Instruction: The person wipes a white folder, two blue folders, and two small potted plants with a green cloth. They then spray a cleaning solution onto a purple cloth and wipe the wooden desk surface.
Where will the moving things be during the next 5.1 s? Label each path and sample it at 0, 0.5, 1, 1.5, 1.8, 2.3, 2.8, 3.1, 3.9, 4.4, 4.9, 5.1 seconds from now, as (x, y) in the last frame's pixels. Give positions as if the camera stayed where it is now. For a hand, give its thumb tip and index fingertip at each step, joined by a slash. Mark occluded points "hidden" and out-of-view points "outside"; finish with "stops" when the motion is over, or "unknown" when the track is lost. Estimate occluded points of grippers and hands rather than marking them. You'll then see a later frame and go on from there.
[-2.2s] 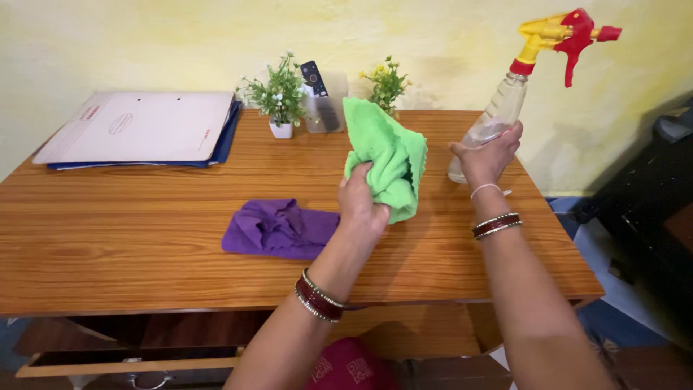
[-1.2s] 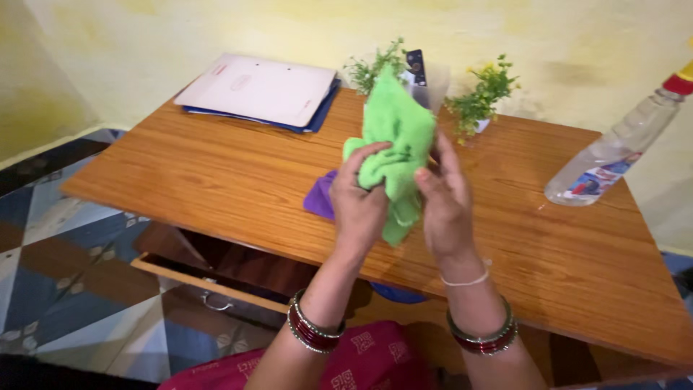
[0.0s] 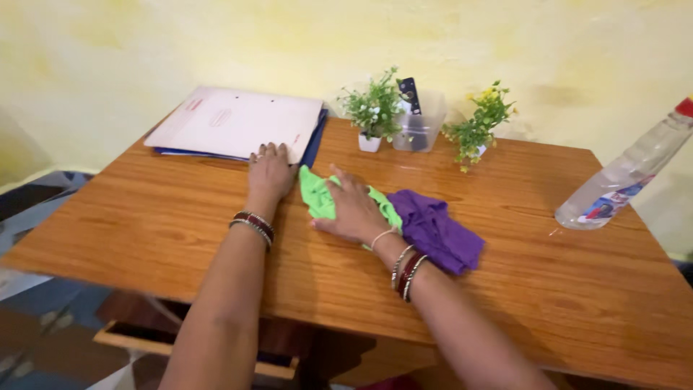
green cloth: (336, 200) (361, 188) (402, 179) (362, 195) (325, 210) (357, 201) (300, 238) (315, 198) (320, 204) (364, 207) (253, 236) (265, 232)
white folder with red print: (238, 124) (239, 128) (254, 202) (290, 248) (295, 245) (297, 255) (292, 253) (285, 252) (285, 256) (284, 263) (292, 258) (289, 267)
purple cloth: (435, 231) (441, 243) (466, 240) stops
left hand: (297, 166)/(280, 147) (286, 164)/(281, 172) (353, 248)/(347, 247) (277, 248)/(254, 225) (282, 242)/(264, 243) (238, 234)/(235, 210) (234, 234)/(226, 210) (234, 232)/(224, 208) (230, 233)/(220, 209) (230, 233)/(209, 210) (220, 231)/(210, 211) (219, 230)/(208, 211)
right hand: (315, 224)/(331, 182) (350, 193)/(350, 173) (392, 170)/(396, 150) (367, 169)/(362, 157) (321, 197)/(313, 187) (348, 193)/(346, 169) (300, 238)/(280, 214) (310, 201)/(301, 170) (314, 206)/(305, 174) (358, 210)/(344, 182) (245, 243)/(232, 207) (260, 218)/(264, 186)

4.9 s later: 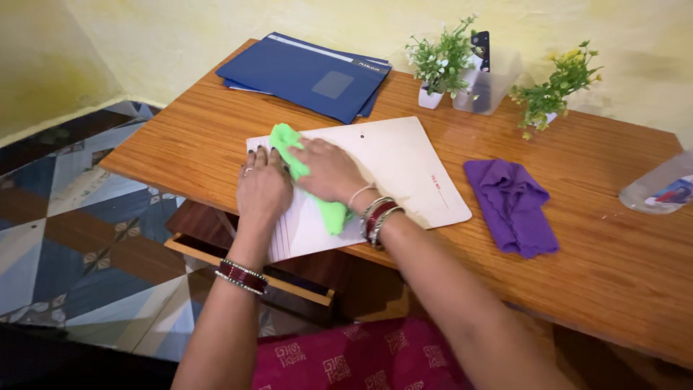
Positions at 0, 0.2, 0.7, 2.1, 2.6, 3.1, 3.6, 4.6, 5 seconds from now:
green cloth: (307, 175) (319, 172) (349, 175) (349, 155) (339, 156) (359, 155) (366, 162) (354, 182) (363, 155)
white folder with red print: (353, 182) (352, 187) (370, 223) (370, 223) (370, 223) (370, 223) (370, 223) (370, 223) (346, 188)
left hand: (280, 167)/(272, 149) (280, 165)/(271, 148) (302, 153)/(306, 133) (327, 127)/(267, 45) (309, 141)/(298, 120) (325, 133)/(339, 129) (341, 154)/(302, 90) (286, 182)/(303, 148) (284, 179)/(280, 159)
right hand: (301, 181)/(292, 147) (318, 157)/(323, 130) (337, 130)/(337, 141) (378, 142)/(354, 66) (383, 144)/(381, 127) (405, 98)/(382, 115) (401, 136)/(406, 95) (368, 176)/(366, 159) (344, 156)/(339, 136)

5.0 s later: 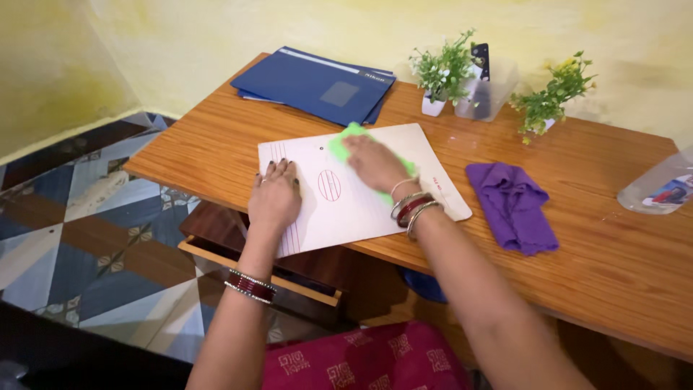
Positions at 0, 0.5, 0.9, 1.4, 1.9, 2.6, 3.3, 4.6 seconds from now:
green cloth: (368, 158) (379, 183) (336, 154) (423, 149) (428, 152) (358, 152) (304, 164) (370, 148)
left hand: (292, 180)/(289, 162) (292, 183)/(291, 164) (289, 182)/(289, 165) (337, 198)/(340, 203) (347, 297)/(364, 283) (282, 181)/(280, 166) stops
right hand: (350, 159)/(345, 141) (365, 181)/(362, 162) (321, 156)/(320, 143) (403, 148)/(405, 140) (413, 141)/(415, 136) (352, 155)/(344, 140) (293, 166)/(288, 149) (366, 149)/(352, 131)

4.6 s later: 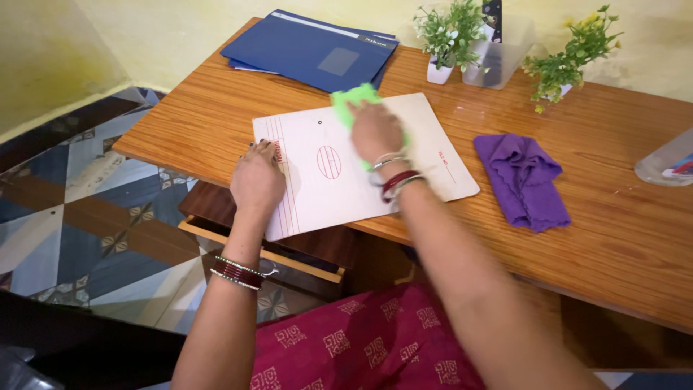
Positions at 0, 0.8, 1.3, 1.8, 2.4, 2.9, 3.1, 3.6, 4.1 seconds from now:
green cloth: (368, 121) (332, 174) (407, 116) (305, 152) (408, 144) (313, 191) (301, 171) (422, 118) (331, 141)
left hand: (271, 157)/(271, 144) (271, 157)/(270, 142) (268, 159)/(272, 145) (260, 162)/(252, 132) (260, 167)/(270, 147) (249, 185)/(227, 181) (267, 192)/(268, 205) (266, 188)/(272, 204) (259, 185)/(275, 201)
right hand: (364, 123)/(349, 103) (326, 180)/(310, 153) (393, 116)/(389, 94) (295, 166)/(274, 152) (401, 153)/(383, 135) (305, 205)/(282, 186) (287, 182)/(270, 163) (405, 114)/(403, 93) (309, 151)/(304, 128)

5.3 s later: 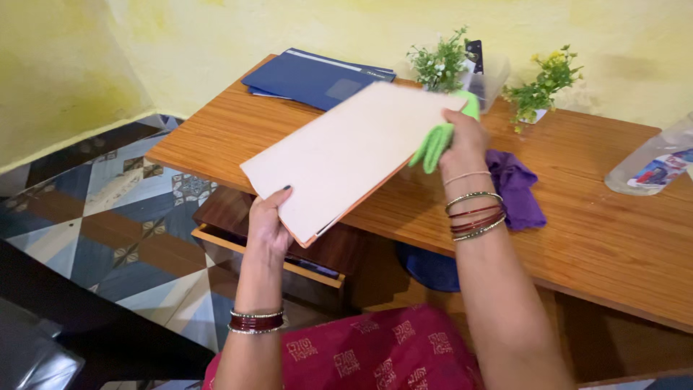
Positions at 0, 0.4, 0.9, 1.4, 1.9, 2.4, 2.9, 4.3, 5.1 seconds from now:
green cloth: (444, 133) (330, 175) (329, 144) (408, 161) (296, 181) (383, 135) (332, 194) outside (104, 297)
white folder with red print: (352, 157) (337, 174) (335, 175) (332, 173) (337, 177) (329, 178) (303, 189) outside (43, 326)
black plastic chair: (54, 330) (54, 330) (54, 330) (54, 330) (54, 330) (54, 330) (54, 330) outside outside
left hand: (287, 189)/(291, 178) (286, 197)/(277, 185) (283, 197)/(274, 186) (282, 195)/(273, 186) (284, 201)/(273, 187) (281, 201)/(270, 190) (247, 200)/(241, 184) outside outside
right hand: (449, 109)/(456, 102) (320, 180)/(323, 152) (314, 149)/(305, 129) (388, 163)/(385, 141) (279, 190)/(266, 169) (369, 134)/(364, 120) (342, 247)/(325, 188) outside (102, 308)/(75, 307)

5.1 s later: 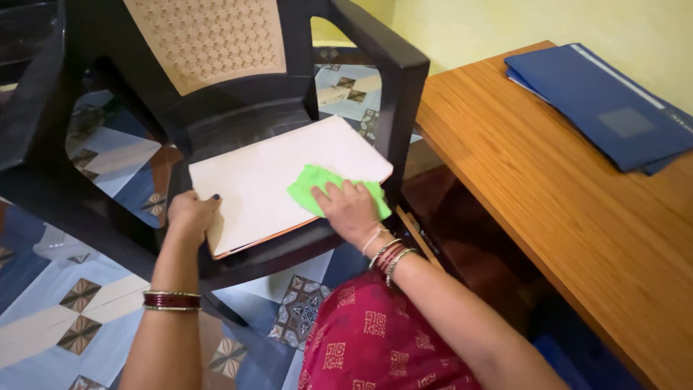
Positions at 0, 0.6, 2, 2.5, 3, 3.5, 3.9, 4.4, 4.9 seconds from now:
green cloth: (334, 192) (344, 181) (600, 159) outside (665, 228) (530, 218) (675, 241) (538, 191) (690, 226)
blue folder with white stripe: (601, 104) (601, 104) (575, 119) (535, 246) (521, 243) (557, 238) (556, 221) (568, 222) (550, 220)
black plastic chair: (244, 119) (272, 112) stops
left hand: (220, 200)/(211, 205) (251, 192)/(223, 182) (571, 140)/(570, 108) (526, 163)/(525, 160) (480, 196)/(453, 179) (484, 180)/(483, 171) (498, 175)/(492, 162) (500, 173)/(499, 167) (502, 174)/(499, 162)
right hand: (328, 199)/(315, 186) (359, 194)/(343, 170) (600, 167)/(594, 166) (692, 204)/outside (646, 213)/(651, 186) (516, 205)/(516, 183) (657, 221)/(658, 199) (522, 190)/(535, 163) (672, 210)/(680, 194)

